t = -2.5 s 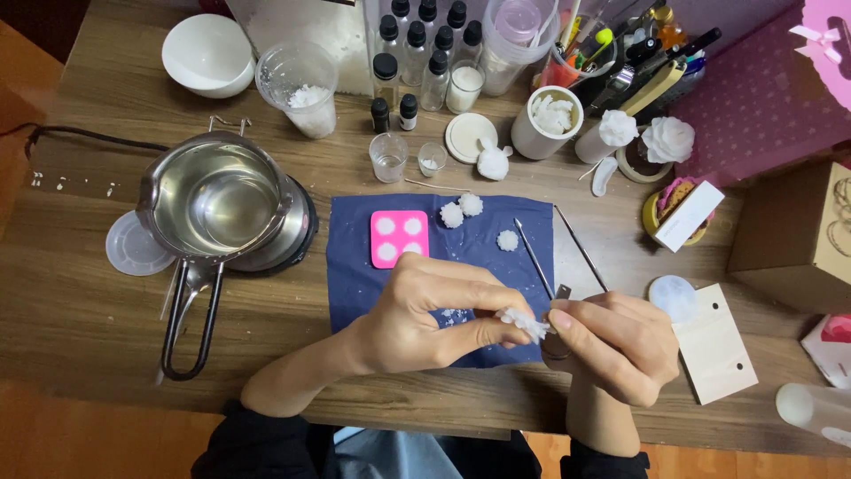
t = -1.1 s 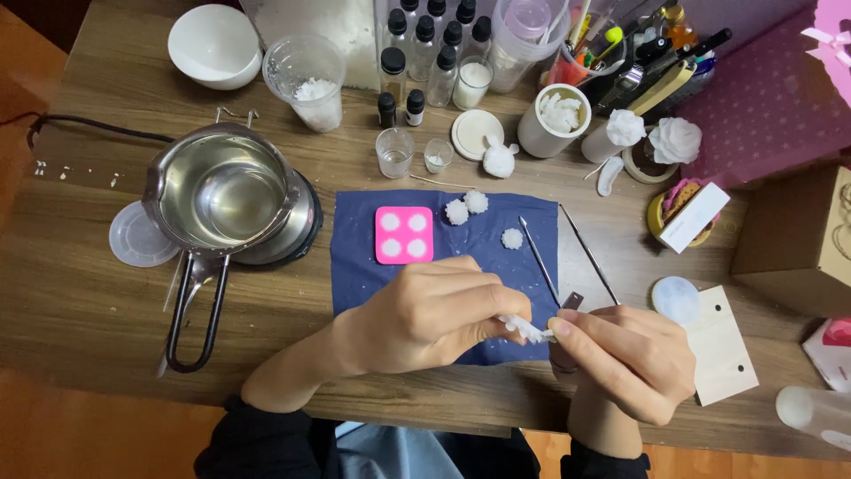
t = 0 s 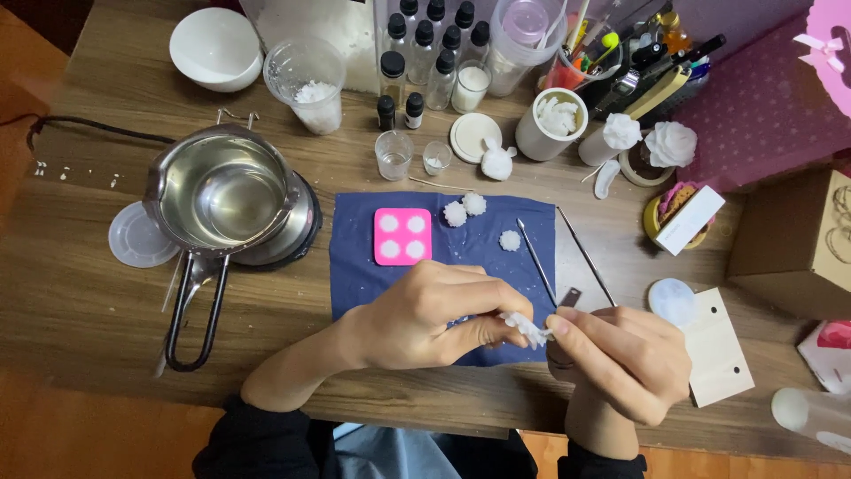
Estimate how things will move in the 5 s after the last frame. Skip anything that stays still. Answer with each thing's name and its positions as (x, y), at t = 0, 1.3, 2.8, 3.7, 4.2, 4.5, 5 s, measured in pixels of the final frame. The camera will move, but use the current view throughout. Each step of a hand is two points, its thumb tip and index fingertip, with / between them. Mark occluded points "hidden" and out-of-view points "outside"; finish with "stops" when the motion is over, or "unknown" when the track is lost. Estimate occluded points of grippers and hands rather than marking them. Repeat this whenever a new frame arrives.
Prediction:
white wax flower: (525, 329) (472, 279) (426, 313) (499, 274) (509, 282) (508, 272) (513, 280)
flat metal blade: (565, 306) hidden hidden hidden (547, 295) stops
left hand: (519, 333)/(527, 327) (479, 290)/(469, 294) (428, 312)/(435, 323) (492, 260)/(497, 291) (502, 273)/(503, 299) (501, 269)/(503, 289) (505, 279)/(506, 298)
right hand: (568, 332)/(563, 316) (498, 301)/(490, 287) (485, 282)/(481, 288) (540, 287)/(542, 281) (548, 291)/(553, 283) (552, 286)/(561, 273) (553, 295)/(562, 279)

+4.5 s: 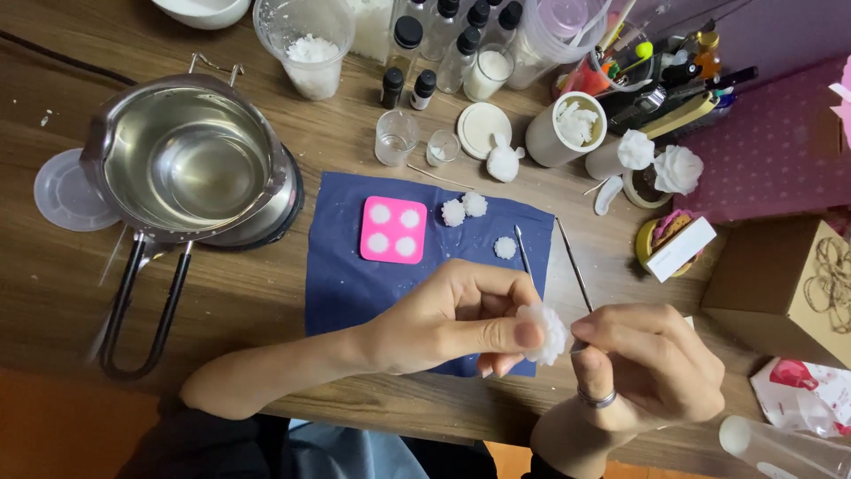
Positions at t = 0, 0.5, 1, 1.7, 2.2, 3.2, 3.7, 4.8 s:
white wax flower: (545, 334) (548, 343) (546, 346) (548, 351) (548, 353) (545, 346) (544, 346) (545, 354)
flat metal blade: (578, 345) (575, 351) (574, 354) (576, 344) (581, 339) (578, 333) (577, 330) (571, 323)
left hand: (540, 333)/(532, 349) (543, 344)/(535, 359) (543, 346)/(537, 361) (542, 354)/(535, 365) (541, 352)/(531, 369) (546, 356)/(544, 353) (545, 354)/(536, 357) (544, 356)/(536, 366)
right hand: (583, 347)/(589, 328) (583, 358)/(589, 335) (582, 361)/(588, 338) (586, 370)/(576, 348) (589, 368)/(581, 344) (570, 368)/(560, 351) (583, 358)/(577, 331) (579, 377)/(566, 343)

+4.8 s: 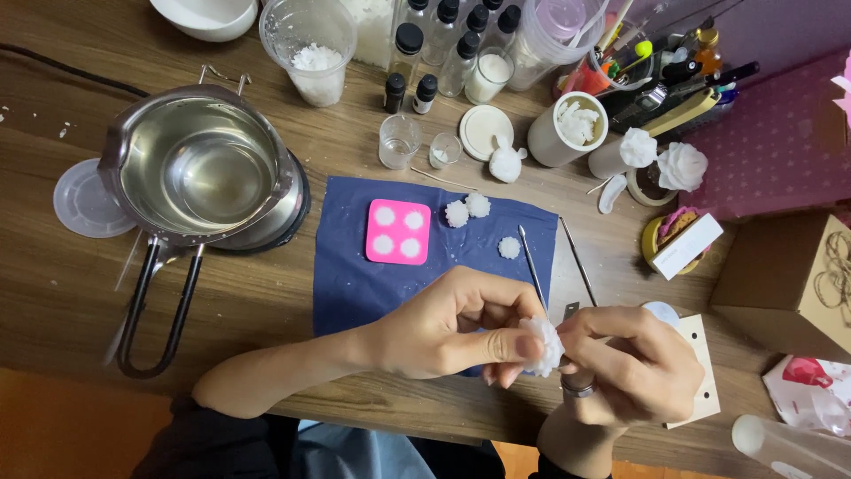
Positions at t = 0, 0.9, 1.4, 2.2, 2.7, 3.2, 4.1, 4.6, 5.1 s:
white wax flower: (544, 346) (534, 325) (540, 339) (542, 344) (542, 344) (541, 340) (537, 331) (536, 335) (535, 339)
flat metal blade: (570, 317) (567, 334) (567, 342) hidden hidden hidden (570, 335) (566, 335) (563, 339)
left hand: (542, 348)/(535, 359) (533, 326)/(523, 338) (541, 338)/(532, 353) (542, 349)/(537, 352) (543, 336)/(539, 320) (540, 334)/(538, 318) (537, 327)/(530, 307) (538, 331)/(539, 313) (536, 329)/(539, 315)
right hand: (579, 369)/(567, 337) (566, 342)/(567, 325) (580, 346)/(569, 329) (575, 356)/(560, 339) (577, 352)/(557, 342) (573, 352)/(552, 344) (577, 370)/(567, 342) (573, 334)/(564, 325) (573, 339)/(565, 327)

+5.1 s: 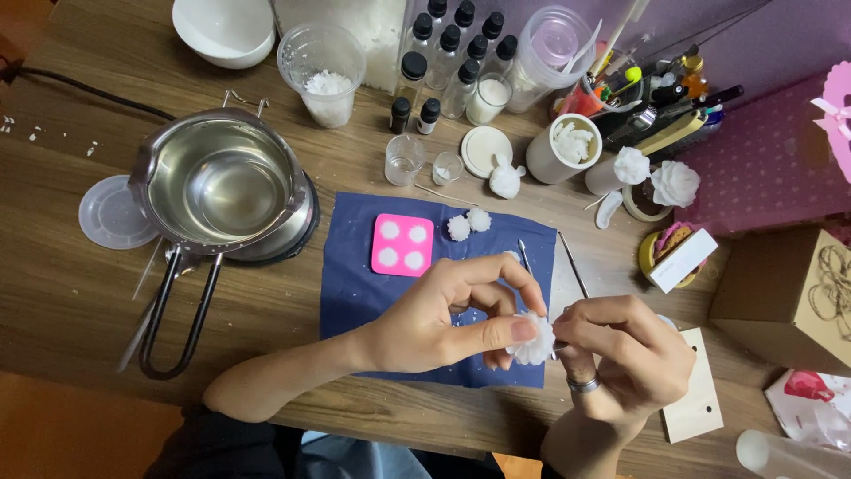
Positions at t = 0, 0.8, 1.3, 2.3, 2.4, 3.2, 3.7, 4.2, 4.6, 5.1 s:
white wax flower: (532, 339) (534, 339) (533, 344) (533, 325) (533, 331) (521, 317) (532, 342) (531, 327) (534, 328) (537, 343)
flat metal blade: (560, 342) hidden hidden hidden hidden hidden hidden hidden (586, 329) (592, 326)
left hand: (533, 329)/(536, 317) (535, 341)/(539, 323) (536, 349)/(541, 328) (530, 321)/(534, 308) (531, 324)/(535, 314) (526, 329)/(514, 304) (533, 350)/(533, 331) (531, 336)/(530, 325) (537, 343)/(536, 328) (537, 351)/(539, 340)
right hand: (568, 341)/(562, 331) (568, 340)/(549, 341) (550, 357)/(532, 357) (552, 341)/(536, 334) (554, 350)/(539, 345) (573, 339)/(642, 351) (553, 364)/(561, 326) (583, 355)/(579, 335) (583, 336)/(587, 331) (581, 368)/(581, 348)

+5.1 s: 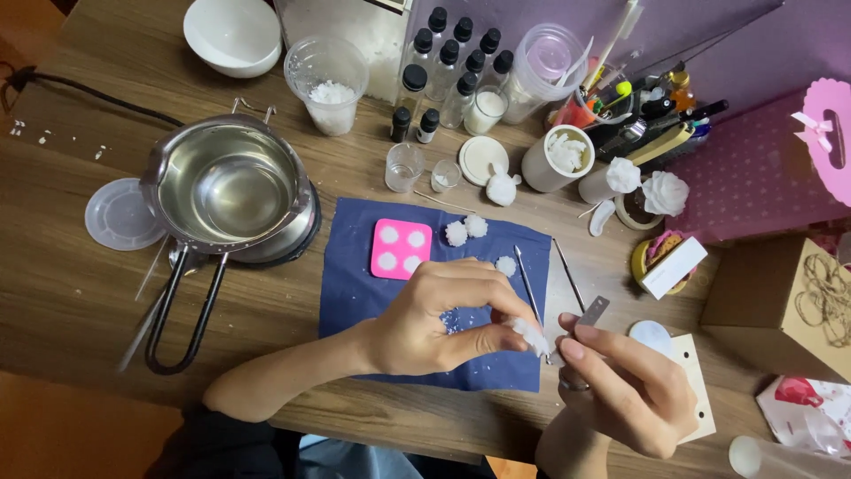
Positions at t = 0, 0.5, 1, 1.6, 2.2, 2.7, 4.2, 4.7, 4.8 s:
white wax flower: (531, 337) (529, 343) (528, 347) (533, 344) (530, 350) (530, 356) (510, 336) (511, 327) (510, 324)
left hand: (531, 344)/(532, 334) (529, 354)/(532, 344) (531, 353)/(532, 346) (535, 349)/(535, 353) (529, 350)/(532, 355) (530, 358)/(533, 359) (515, 348)/(517, 342) (512, 344)/(517, 335) (514, 343)/(514, 326)
right hand: (573, 363)/(574, 345) (571, 358)/(574, 350) (559, 356)/(568, 347) (554, 356)/(566, 339) (593, 349)/(588, 351) (575, 365)/(574, 340) (579, 358)/(579, 337) (575, 342)/(567, 334) (575, 337)/(567, 329)

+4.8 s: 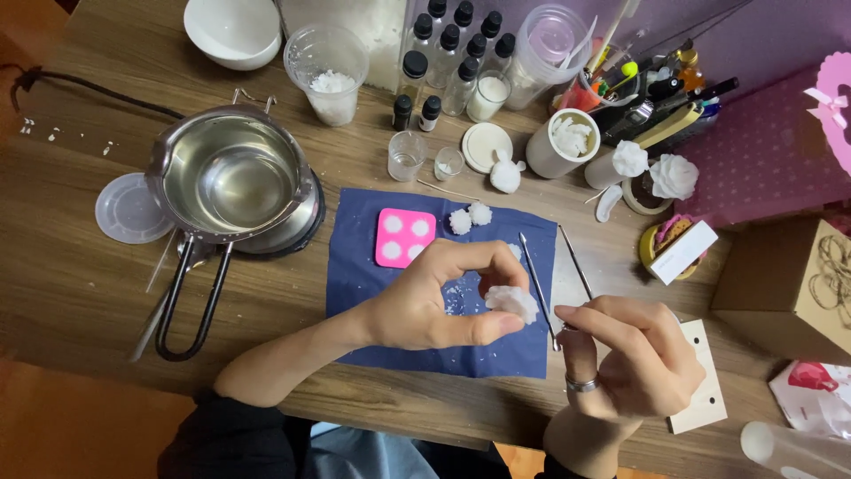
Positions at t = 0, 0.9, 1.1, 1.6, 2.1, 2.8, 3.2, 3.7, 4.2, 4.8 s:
white wax flower: (512, 303) (523, 315) (524, 315) (519, 313) (504, 317) (507, 291) (513, 287) (524, 310) (525, 328) (528, 347)
flat metal blade: hidden (591, 313) (593, 314) (601, 318) hidden hidden hidden (579, 316) (587, 326) (577, 334)
left hand: (517, 322)/(516, 305) (529, 326)/(526, 325) (529, 327)/(525, 327) (525, 321)/(520, 328) (521, 346)/(549, 313) (521, 323)/(539, 296) (510, 285)/(540, 313) (525, 326)/(524, 299) (525, 340)/(530, 317) (524, 349)/(535, 333)
right hand: (579, 317)/(570, 309) (594, 314)/(564, 317) (602, 312)/(562, 318) (594, 320)/(575, 319) (563, 322)/(563, 315) (571, 316)/(562, 314) (590, 326)/(583, 316) (582, 336)/(584, 328) (574, 372)/(584, 353) (576, 383)/(578, 362)

